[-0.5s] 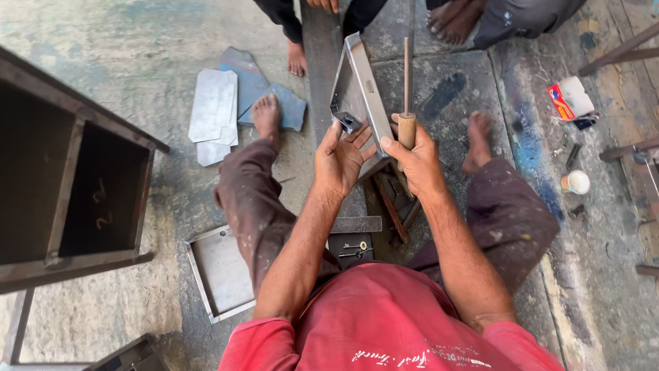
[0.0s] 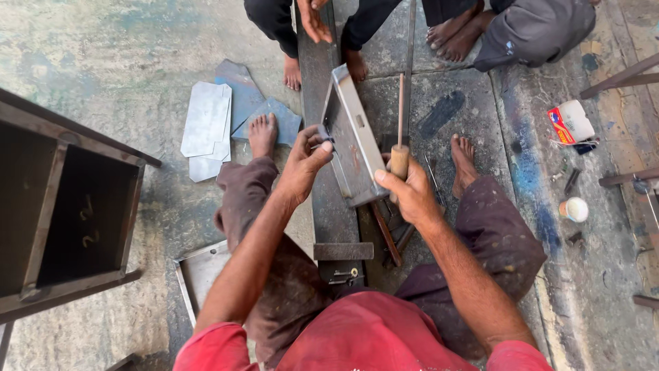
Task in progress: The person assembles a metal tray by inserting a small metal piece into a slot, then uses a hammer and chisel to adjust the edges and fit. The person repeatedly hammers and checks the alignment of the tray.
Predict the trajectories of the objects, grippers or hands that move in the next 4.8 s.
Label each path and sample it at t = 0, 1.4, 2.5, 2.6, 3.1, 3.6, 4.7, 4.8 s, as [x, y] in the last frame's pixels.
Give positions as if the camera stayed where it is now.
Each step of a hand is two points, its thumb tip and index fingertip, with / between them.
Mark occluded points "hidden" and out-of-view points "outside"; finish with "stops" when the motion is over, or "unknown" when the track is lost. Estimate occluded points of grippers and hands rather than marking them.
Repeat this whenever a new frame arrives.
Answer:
steel tray with slotted rim: [353, 136] [340, 141] [345, 144] [345, 144] [345, 145] [347, 147] [316, 154] [316, 153]
wooden-handled metal file: [401, 139] [380, 157] [402, 165] [402, 166] [404, 171] [408, 177] [340, 182] [344, 183]
small dark metal lock piece: [322, 137] [200, 30] hidden hidden hidden hidden hidden hidden
left hand: [328, 147]/[320, 129] [214, 63]/[224, 38] [349, 160]/[346, 137] [349, 159]/[346, 137] [349, 159]/[344, 135] [348, 164]/[345, 138] [321, 180]/[312, 162] [327, 177]/[318, 158]
right hand: [380, 175]/[380, 164] [361, 188]/[360, 161] [370, 196]/[375, 189] [370, 197]/[375, 190] [368, 198]/[374, 192] [367, 201]/[375, 189] [340, 205]/[345, 178] [342, 204]/[346, 172]

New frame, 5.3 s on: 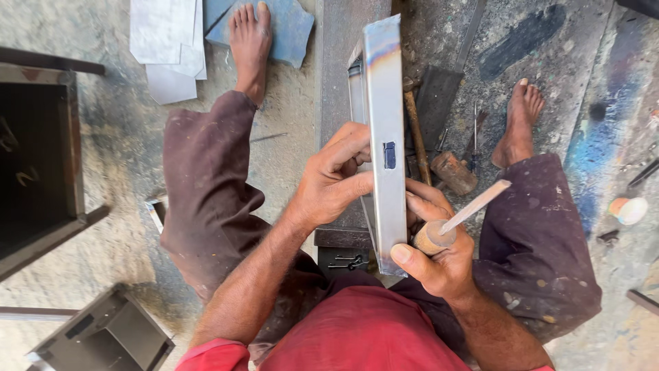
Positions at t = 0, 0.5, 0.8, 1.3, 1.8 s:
wooden-handled metal file: [456, 220] [458, 227] [464, 229] [469, 225] [472, 223]

